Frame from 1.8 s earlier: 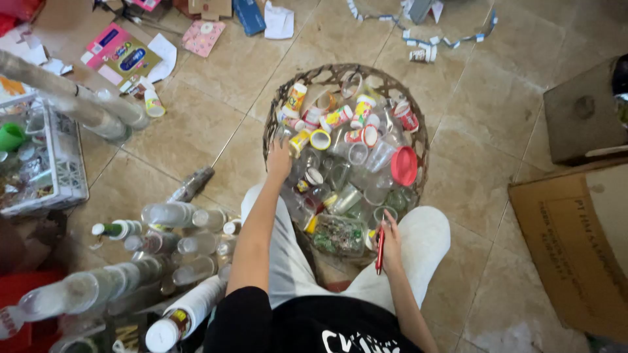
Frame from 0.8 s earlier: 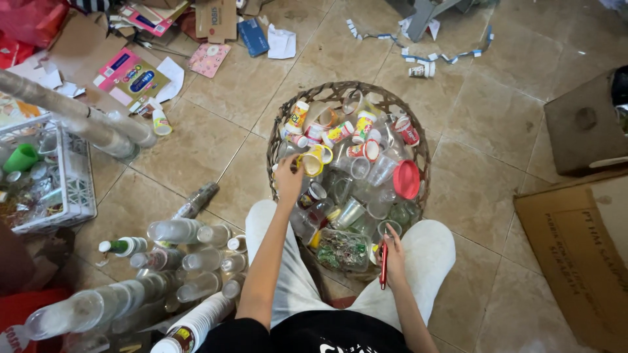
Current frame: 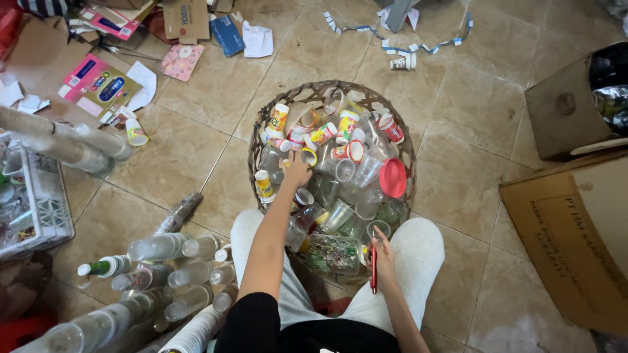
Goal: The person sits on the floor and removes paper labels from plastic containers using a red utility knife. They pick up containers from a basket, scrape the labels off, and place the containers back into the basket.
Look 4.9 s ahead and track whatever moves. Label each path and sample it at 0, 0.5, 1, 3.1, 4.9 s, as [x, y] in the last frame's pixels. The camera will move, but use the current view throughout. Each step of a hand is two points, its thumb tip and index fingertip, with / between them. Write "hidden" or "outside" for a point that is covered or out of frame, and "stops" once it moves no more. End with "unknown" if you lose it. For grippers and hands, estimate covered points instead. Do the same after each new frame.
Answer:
red utility knife: [374, 267] [374, 267] [368, 253] [342, 312] [342, 312]
red-labelled plastic cup: hidden hidden [328, 182] [333, 207] [309, 229]
yellow-rimmed cup with yellow-green label: [308, 157] [309, 158] [312, 195] [325, 225] [343, 244]
left hand: [311, 171]/[310, 166] [301, 157]/[301, 148] [302, 190]/[299, 179] [308, 221]/[311, 208] [337, 237]/[316, 206]
right hand: [375, 238]/[375, 226] [375, 238]/[376, 226] [359, 237]/[364, 221] [453, 346]/[455, 321] unknown

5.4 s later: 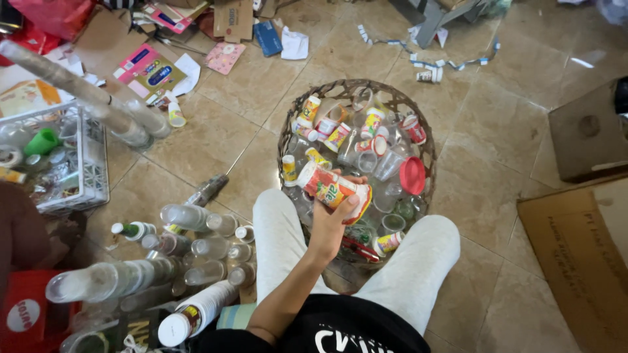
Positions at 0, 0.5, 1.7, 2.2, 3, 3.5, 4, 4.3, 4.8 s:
red-labelled plastic cup: [332, 190] [335, 190] [351, 189] [352, 205] [351, 211] [351, 213] [383, 182] [399, 184] [398, 191]
yellow-rimmed cup with yellow-green label: [361, 206] [366, 208] [384, 202] hidden hidden hidden hidden hidden hidden
left hand: [358, 199]/[340, 175] [361, 199]/[345, 174] [378, 205]/[357, 178] [374, 243]/[368, 175] [374, 250]/[364, 191] [372, 254]/[363, 191] [379, 220]/[366, 180] [378, 211]/[368, 182] [381, 223]/[363, 179]

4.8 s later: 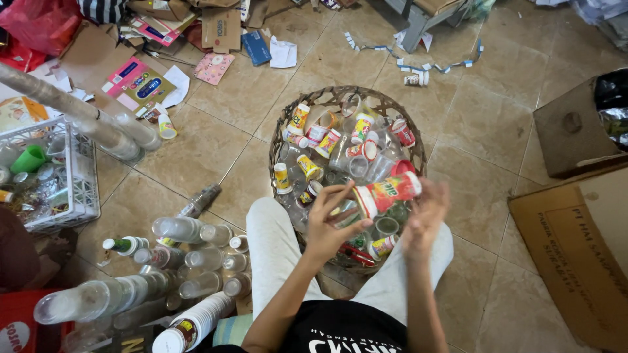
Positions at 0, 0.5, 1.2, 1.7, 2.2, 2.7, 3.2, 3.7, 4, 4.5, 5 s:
red-labelled plastic cup: [390, 192] [377, 221] [382, 231] [385, 236] [385, 236] [382, 234] [361, 216] [365, 215] [372, 214] [377, 220] [386, 221]
yellow-rimmed cup with yellow-green label: hidden [365, 222] [366, 230] [368, 234] [369, 234] [366, 232] [345, 212] [351, 213] [358, 211] [364, 218] [371, 217]
left hand: [374, 225]/[354, 182] [372, 243]/[361, 197] [374, 252]/[366, 207] [377, 253]/[366, 212] [379, 251]/[367, 213] [374, 252]/[363, 215] [352, 223]/[343, 199] [357, 214]/[347, 198] [361, 227]/[351, 199] [365, 237]/[358, 206] [370, 237]/[364, 207]
right hand: [407, 223]/[443, 185] [361, 241]/[369, 202] [367, 242]/[370, 217] [371, 248]/[370, 217] [374, 249]/[370, 219] [371, 251]/[369, 219] [347, 239]/[354, 199] [348, 231]/[353, 196] [357, 229]/[361, 196] [361, 235]/[363, 202] [371, 238]/[373, 201]

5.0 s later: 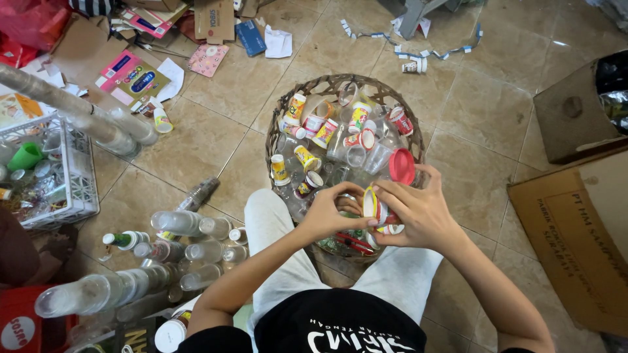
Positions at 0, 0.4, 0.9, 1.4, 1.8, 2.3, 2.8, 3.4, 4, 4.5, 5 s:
red-labelled plastic cup: [387, 209] [387, 212] [347, 209] [345, 207] [348, 210] [349, 219] [351, 216] [349, 224] [347, 226] [384, 188] [358, 212]
yellow-rimmed cup with yellow-green label: [372, 206] [372, 209] [359, 206] [359, 201] [360, 206] [362, 218] [362, 216] [359, 225] [355, 225] [399, 210] [380, 233]
left hand: [371, 226]/[364, 196] [372, 227]/[365, 197] [361, 229]/[360, 185] [356, 221]/[371, 177] [358, 218]/[373, 186] [356, 231]/[368, 200] [354, 233]/[369, 200] [346, 244]/[376, 207] [339, 246]/[366, 208] [363, 221]/[345, 168] [365, 249]/[368, 187]
right hand: [372, 226]/[374, 189] [375, 227]/[375, 193] [367, 229]/[368, 189] [363, 219]/[367, 181] [353, 225]/[371, 184] [353, 234]/[367, 201] [356, 234]/[369, 199] [350, 240]/[364, 210] [345, 240]/[356, 211] [404, 207]/[400, 196] [394, 214]/[372, 214]

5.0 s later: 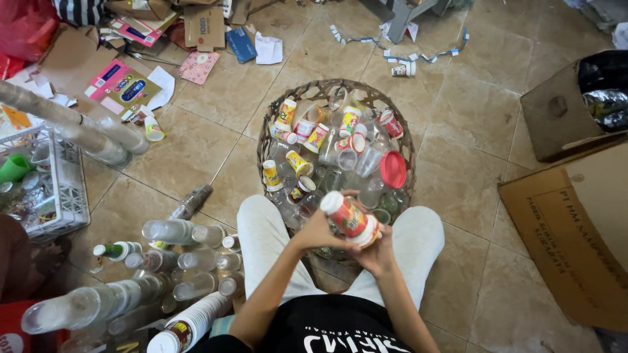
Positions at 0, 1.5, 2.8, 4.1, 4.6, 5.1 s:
red-labelled plastic cup: [348, 218] [342, 271] [342, 269] [324, 253] [324, 265] [322, 276]
yellow-rimmed cup with yellow-green label: [370, 238] [356, 269] [353, 268] [335, 252] [334, 268] [336, 281]
left hand: [356, 255]/[357, 193] [356, 285]/[370, 237] [345, 286]/[363, 251] [335, 276]/[335, 227] [330, 290]/[338, 236] [328, 298]/[336, 250]
right hand: [384, 218]/[362, 219] [362, 285]/[350, 241] [359, 278]/[350, 247] [330, 287]/[340, 234] [338, 286]/[329, 263] [342, 302]/[333, 270]

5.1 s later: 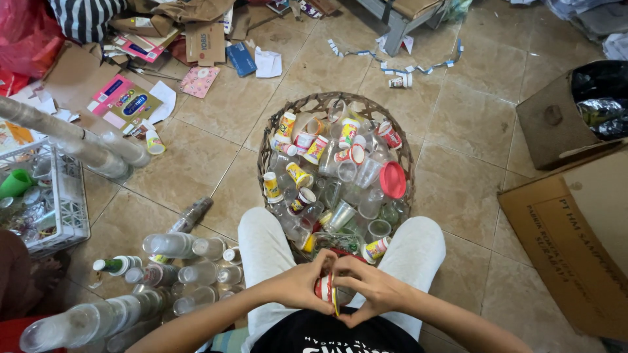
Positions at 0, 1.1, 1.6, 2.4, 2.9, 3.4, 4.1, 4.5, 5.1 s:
red-labelled plastic cup: [321, 288] [305, 228] [319, 225] [315, 209] [307, 252] [307, 254] [297, 249] [311, 219] [299, 209]
yellow-rimmed cup with yellow-green label: [335, 293] [360, 226] [372, 214] [378, 217] [355, 266] [356, 267] [358, 266] [350, 172] [338, 188]
left hand: [327, 311]/[334, 262] [317, 253]/[309, 206] [331, 246]/[311, 206] [326, 231]/[327, 188] [329, 243]/[332, 245] [326, 246]/[326, 248] [325, 246]/[320, 224] [326, 234]/[309, 203] [319, 226]/[296, 206]
right hand: [341, 315]/[332, 282] [376, 260]/[388, 232] [387, 244]/[398, 211] [372, 240]/[380, 198] [341, 257]/[351, 251] [338, 257]/[349, 260] [337, 252]/[348, 238] [354, 202]/[375, 180] [341, 262]/[343, 246]

